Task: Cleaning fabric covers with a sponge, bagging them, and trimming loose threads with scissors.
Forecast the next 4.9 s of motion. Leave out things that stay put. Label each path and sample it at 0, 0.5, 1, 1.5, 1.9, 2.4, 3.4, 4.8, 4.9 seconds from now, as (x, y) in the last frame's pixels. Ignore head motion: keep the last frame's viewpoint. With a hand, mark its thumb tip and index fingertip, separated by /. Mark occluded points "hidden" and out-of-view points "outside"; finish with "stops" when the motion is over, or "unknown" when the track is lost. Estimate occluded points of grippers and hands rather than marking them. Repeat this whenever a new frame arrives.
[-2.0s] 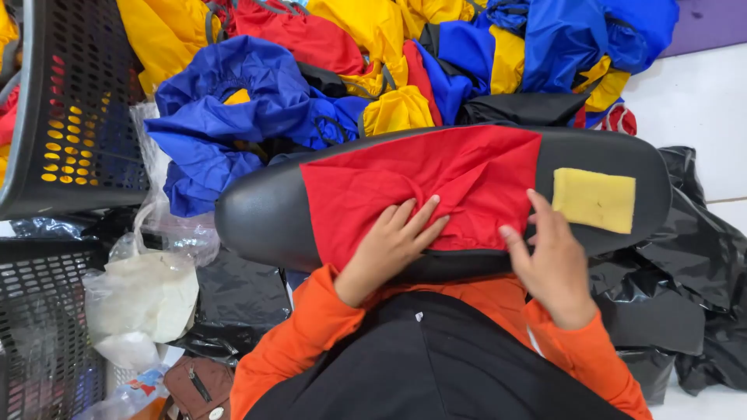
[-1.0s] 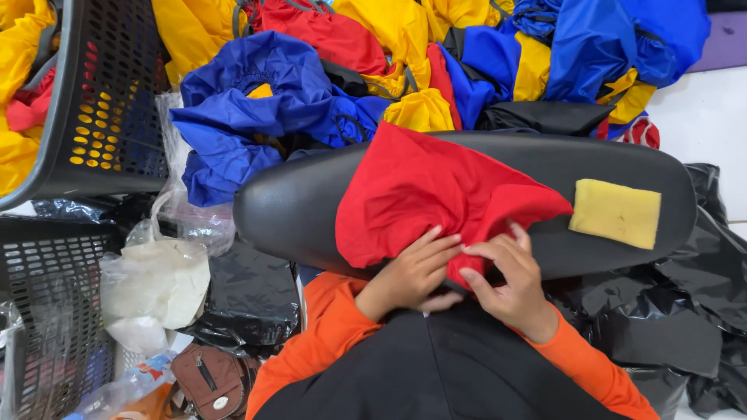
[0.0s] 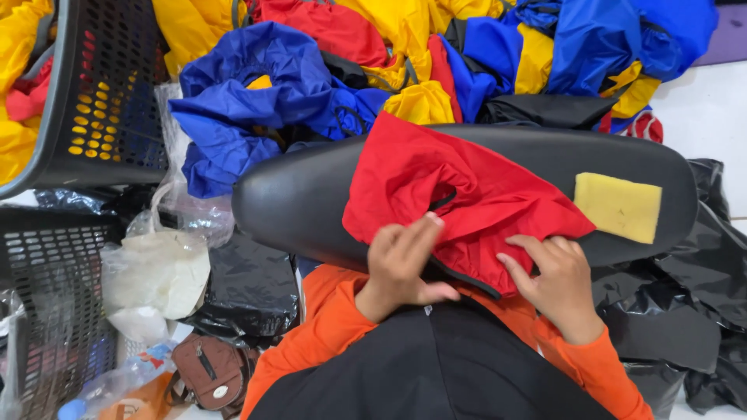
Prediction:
red fabric cover: (458, 204) (443, 188) (438, 190) (434, 187) (437, 211) (430, 212) (434, 199) stops
yellow sponge: (617, 208) (617, 208) (617, 208) (617, 208) (617, 208) (617, 208) (611, 210) (538, 158) (575, 162)
left hand: (458, 302)/(439, 222) (467, 267)/(464, 234) (433, 270)/(422, 259) (453, 282)/(440, 250) (419, 266)/(413, 243) (389, 236)/(363, 209) (389, 206)/(386, 172) (384, 209)/(365, 191) (381, 211)/(367, 200)
right hand: (503, 259)/(510, 242) (476, 236)/(469, 226) (430, 283)/(414, 239) (421, 261)/(406, 225) (489, 283)/(484, 228) (502, 208)/(488, 212) (617, 209)/(653, 181) (532, 154)/(551, 140) (575, 154)/(594, 135)

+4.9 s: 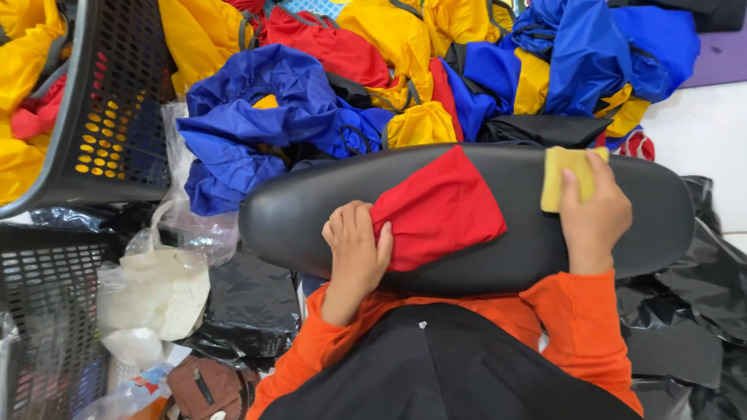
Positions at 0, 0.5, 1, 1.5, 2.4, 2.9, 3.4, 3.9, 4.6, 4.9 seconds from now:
red fabric cover: (434, 210) (487, 190) (492, 202) (470, 216) (434, 223) (436, 246) (413, 240) (417, 227) (422, 223) (430, 223)
yellow sponge: (573, 178) (587, 180) (455, 218) (550, 201) (574, 206) stops
left hand: (386, 226)/(372, 216) (449, 253)/(453, 251) (437, 260)/(438, 264) (426, 250)/(426, 251) (448, 293)/(420, 233) (430, 284)/(445, 257) (367, 224)/(396, 244) (459, 267)/(456, 227) (430, 246)/(400, 197) (438, 253)/(439, 210)
right hand: (572, 172)/(590, 153) (568, 180)/(589, 160) (438, 232)/(463, 214) (541, 195)/(563, 179) (505, 239)/(465, 197) (502, 357)/(473, 252) (459, 235)/(466, 259) (463, 218)/(470, 249) (422, 230)/(424, 188) (451, 212)/(448, 179)

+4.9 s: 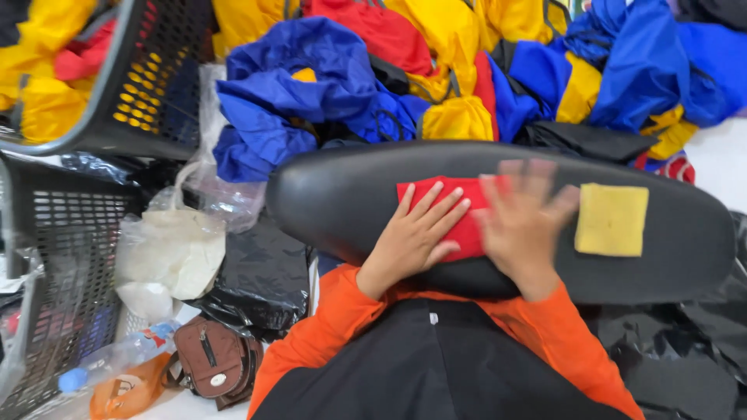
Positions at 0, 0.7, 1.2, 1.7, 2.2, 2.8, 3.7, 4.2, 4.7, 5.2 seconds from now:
red fabric cover: (458, 217) (469, 204) (453, 211) (463, 214) (457, 220) (452, 220) (457, 223) (462, 233) (466, 244) (456, 264)
yellow sponge: (612, 220) (443, 226) (488, 221) (617, 215) (613, 221) stops
clear plastic bag: hidden hidden hidden hidden hidden hidden hidden (203, 103) (294, 97) (347, 154)
left hand: (461, 248)/(469, 205) (455, 250)/(438, 189) (464, 258)/(438, 185) (464, 254)/(437, 185) (441, 268)/(411, 186) (223, 175)/(224, 174) (227, 179)/(226, 175) (202, 144)/(187, 124) (303, 185)/(256, 134) (351, 224)/(308, 187)
right hand: (480, 209)/(483, 174) (437, 226)/(432, 207) (480, 214)/(483, 196) (621, 211)/(630, 189) (422, 219)/(421, 182) (434, 218)/(451, 191) (435, 216)/(450, 193) (447, 214)/(449, 201) (466, 255)/(466, 207) (456, 276)/(458, 236)

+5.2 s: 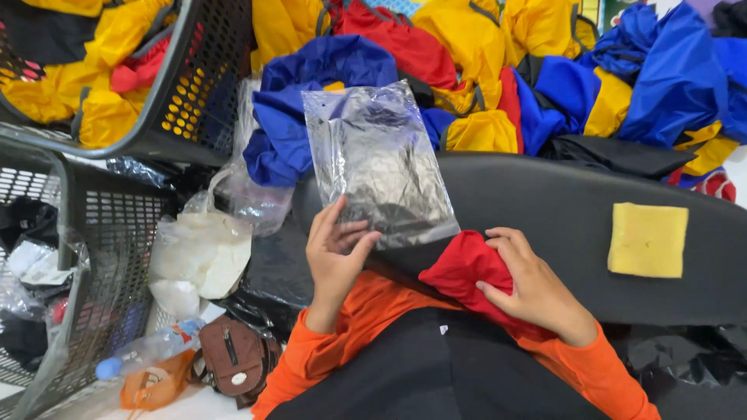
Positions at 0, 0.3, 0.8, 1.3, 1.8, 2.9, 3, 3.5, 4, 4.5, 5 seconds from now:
red fabric cover: (481, 278) (492, 271) (537, 255) (594, 255) (536, 261) (502, 259) (502, 257) (491, 236) (477, 221) (461, 209) (420, 163)
clear plastic bag: (377, 166) (357, 167) (398, 152) (399, 203) (392, 217) (438, 191) (438, 191) (438, 203) (433, 191) (432, 186) (425, 180)
left hand: (378, 233)/(339, 196) (353, 223)/(317, 186) (429, 253)/(505, 198) (452, 239)/(452, 212) (458, 228)/(457, 218) (469, 264)/(466, 237) (469, 262)/(468, 237) (454, 280)/(456, 266) (456, 282)/(455, 281) (463, 295)/(465, 290) (469, 293)/(475, 292)
right hand: (481, 289)/(484, 249) (498, 279)/(501, 236) (531, 263)/(563, 213) (591, 256)/(636, 235) (561, 256)/(597, 212) (534, 277)/(528, 271) (530, 291)/(492, 281) (506, 265)/(480, 244) (480, 246)/(464, 232) (478, 252)/(453, 243) (428, 218)/(404, 195)

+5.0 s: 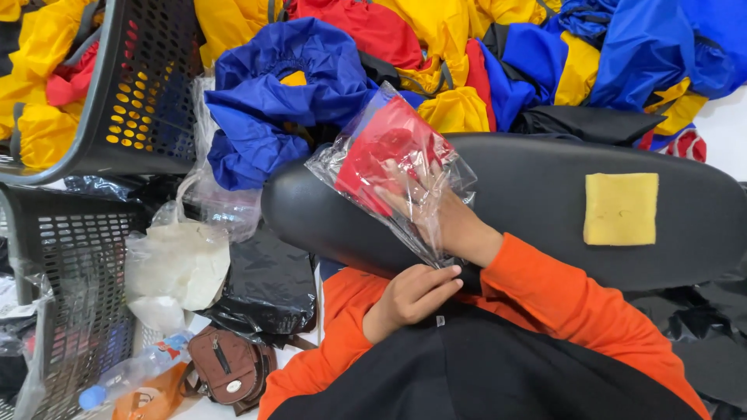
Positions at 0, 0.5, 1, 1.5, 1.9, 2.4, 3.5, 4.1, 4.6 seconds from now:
red fabric cover: (391, 154) (382, 146) (384, 146) (409, 186) (409, 185) (421, 211) (422, 230) stops
clear plastic bag: (397, 173) (404, 180) (427, 191) (428, 238) (425, 244) (427, 256) (421, 234) stops
left hand: (451, 286)/(458, 284) (427, 284)/(426, 261) (412, 230)/(416, 229) (381, 281)/(381, 280) (370, 274)/(379, 260) (372, 287)/(385, 270) (371, 275)/(383, 273) (359, 260)/(375, 269) (362, 287)/(376, 277)
right hand: (405, 210)/(377, 189) (425, 219)/(391, 194) (519, 238)/(521, 214) (522, 284)/(508, 262) (476, 258)/(470, 247) (484, 281)/(502, 277) (524, 237)/(495, 238) (501, 197)/(493, 184) (506, 254)/(493, 258)

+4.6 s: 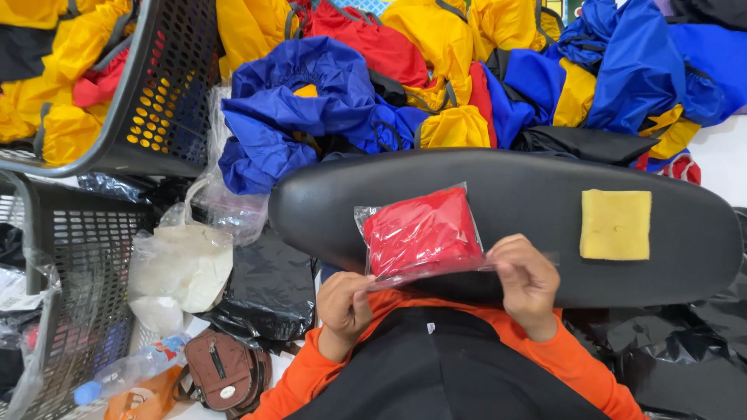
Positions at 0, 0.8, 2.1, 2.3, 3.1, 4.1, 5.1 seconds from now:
red fabric cover: (423, 236) (441, 249) (443, 230) (440, 231) (439, 222) (446, 231) (450, 251)
clear plastic bag: (423, 238) (445, 249) (447, 231) (442, 225) (439, 220) (443, 229) (450, 246)
left hand: (361, 290)/(375, 281) (368, 289)/(383, 285) (378, 245)/(393, 249) (380, 242)/(394, 253) (456, 258)/(450, 210) (457, 300)/(437, 208) (438, 272)/(392, 196)
right hand: (502, 263)/(489, 267) (519, 251)/(500, 255) (516, 234)/(501, 241) (506, 233)/(497, 237) (420, 258)/(412, 227) (437, 286)/(432, 236) (508, 218)/(516, 200)

